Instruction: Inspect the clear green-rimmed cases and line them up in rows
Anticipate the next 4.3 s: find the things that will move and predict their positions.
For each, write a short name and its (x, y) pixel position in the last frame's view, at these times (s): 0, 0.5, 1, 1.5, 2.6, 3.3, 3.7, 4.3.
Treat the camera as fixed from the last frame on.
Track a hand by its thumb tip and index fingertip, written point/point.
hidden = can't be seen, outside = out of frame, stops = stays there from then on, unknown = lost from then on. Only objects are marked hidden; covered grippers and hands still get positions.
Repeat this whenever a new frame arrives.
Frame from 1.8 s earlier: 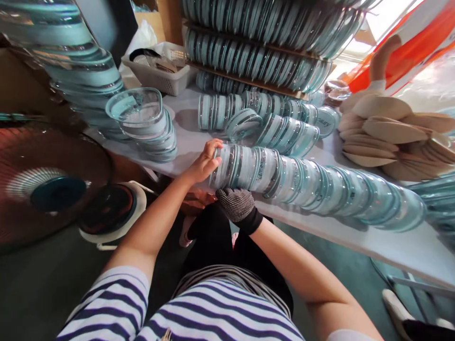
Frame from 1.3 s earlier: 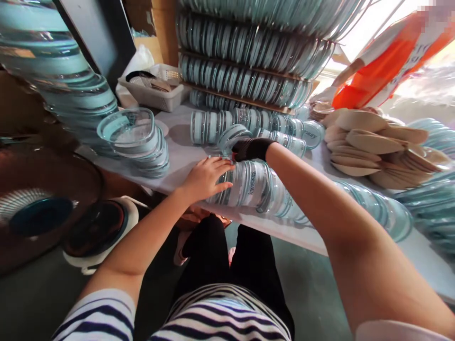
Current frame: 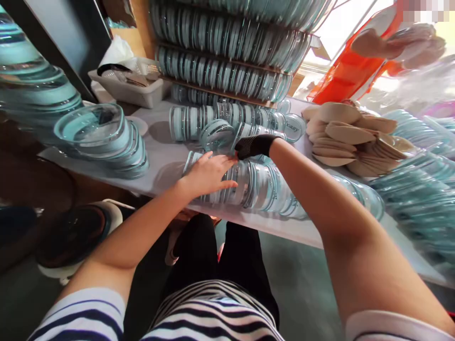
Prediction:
long row of clear green-rimmed cases: (274, 188) (275, 189) (280, 191) (278, 188) (264, 187) (244, 180) stops
left hand: (236, 181)/(238, 160) (235, 180)/(236, 163) (235, 181)/(238, 161) (254, 192)/(259, 171) (243, 184)/(250, 166) (245, 182)/(248, 163) (243, 178)/(245, 165) (245, 177)/(246, 164)
right hand: (237, 157)/(240, 158) (240, 162)/(239, 161) (237, 209)/(236, 207) (256, 167)/(256, 168) unknown

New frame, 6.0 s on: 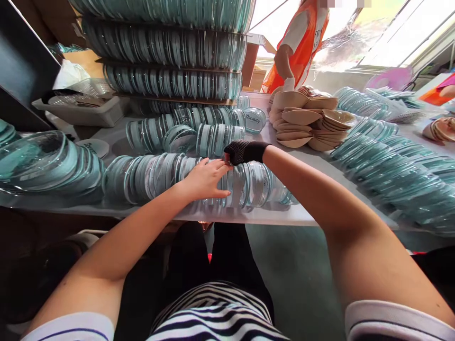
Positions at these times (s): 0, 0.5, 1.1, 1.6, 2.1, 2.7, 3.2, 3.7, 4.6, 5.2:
long row of clear green-rimmed cases: (203, 182) (205, 182) (199, 181) (212, 176) (211, 181) (195, 179) (195, 179) (200, 181) (186, 178) (191, 179)
clear green-rimmed case: hidden hidden (252, 185) (254, 172) (255, 170) (249, 137) outside (20, 133) stops
left hand: (228, 192)/(232, 168) (225, 192)/(232, 169) (248, 194)/(247, 165) (240, 198)/(243, 174) (252, 164)/(248, 145) (250, 128)/(251, 110) outside outside (240, 186)/(238, 163) (242, 187)/(241, 170)
right hand: (234, 162)/(228, 164) (233, 218)/(229, 219) (250, 174)/(251, 158) (239, 194)/(241, 177) (243, 185)/(263, 167) (345, 188)/(330, 178) unknown

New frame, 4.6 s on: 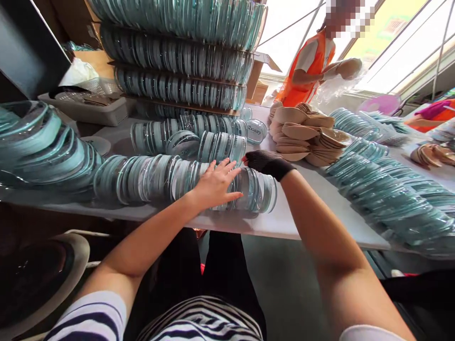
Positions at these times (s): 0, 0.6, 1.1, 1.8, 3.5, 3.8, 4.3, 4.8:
long row of clear green-rimmed cases: (186, 183) (191, 184) (188, 184) (188, 185) (190, 184) (180, 184) (180, 184) (202, 182)
clear green-rimmed case: (240, 150) (240, 150) (240, 150) (240, 150) (240, 150) (240, 150) (245, 147) (273, 187)
left hand: (240, 194)/(240, 172) (242, 196)/(242, 179) (241, 195)/(240, 179) (253, 196)/(254, 172) (234, 179)/(234, 164) (218, 182)/(219, 168) (219, 183)/(220, 167) (105, 173)/(107, 162)
right hand: (246, 165)/(244, 165) (240, 176)/(240, 174) (251, 177)/(244, 178) (278, 185)/(272, 182) (275, 175)/(273, 164) (258, 152)/(260, 144) (241, 146)/(242, 141) (278, 180)/(278, 169)

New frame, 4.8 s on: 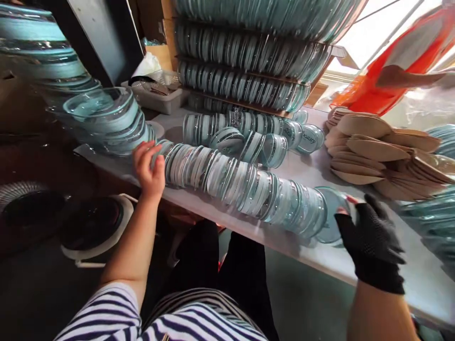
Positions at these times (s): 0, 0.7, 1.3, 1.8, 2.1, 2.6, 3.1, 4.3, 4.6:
long row of clear green-rimmed cases: (235, 183) (242, 186) (244, 186) (246, 185) (245, 186) (250, 186) (251, 185) (242, 183) (244, 184)
clear green-rimmed case: (333, 215) (344, 229) (363, 237) (351, 234) (349, 236) (362, 240) (357, 238) (351, 234) (343, 224)
left hand: (164, 159)/(166, 149) (180, 171)/(186, 159) (337, 238)/(346, 214) (339, 237)/(342, 211) (340, 238)/(344, 213) (353, 242)/(361, 205) (355, 242)/(352, 213) (362, 230)/(365, 206) (284, 201)/(291, 183)
right hand: (338, 207)/(338, 192) (364, 214)/(340, 205) (358, 200)/(350, 190) unknown

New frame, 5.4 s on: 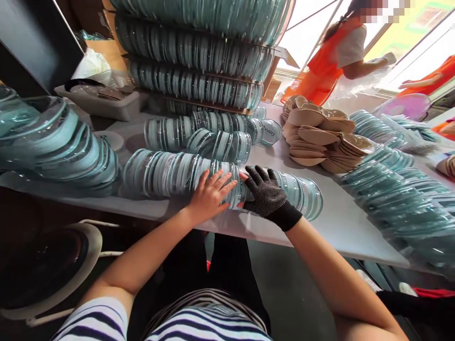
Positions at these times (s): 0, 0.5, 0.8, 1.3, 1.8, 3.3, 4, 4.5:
long row of clear green-rimmed cases: (222, 184) (220, 179) (222, 177) (217, 177) (216, 182) (236, 186) (247, 190) (248, 190)
clear green-rimmed case: (311, 199) (308, 196) (308, 196) (308, 196) (308, 196) (316, 208) (315, 209) (322, 209)
clear green-rimmed case: (242, 148) (242, 148) (242, 148) (240, 144) (284, 123) (316, 210) (315, 209) (322, 207)
left hand: (229, 202)/(236, 182) (152, 175)/(139, 157) (152, 176)/(143, 160) (142, 184)/(123, 166) (140, 194)/(123, 172) (320, 219)/(322, 194) (322, 219)/(320, 196) (322, 217)/(325, 194)
right hand: (239, 201)/(244, 172) (210, 193)/(212, 164) (207, 190)/(204, 165) (228, 144)/(235, 126) (293, 121)/(304, 107) (318, 189)/(306, 183) (327, 223)/(321, 223) (325, 221)/(341, 206)

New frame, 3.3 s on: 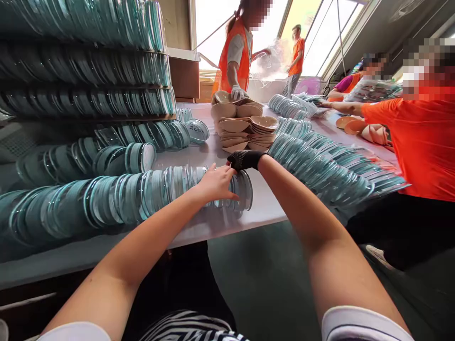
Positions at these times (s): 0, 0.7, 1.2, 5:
long row of clear green-rimmed cases: (135, 197) (136, 199) (140, 198) (83, 218)
clear green-rimmed case: (229, 189) (228, 191) (233, 188) (204, 194)
clear green-rimmed case: (243, 189) (240, 189) (245, 185) (156, 264)
right hand: (235, 171)/(228, 168) (243, 199)/(242, 200) (243, 198)/(251, 180) (190, 245)/(138, 257)

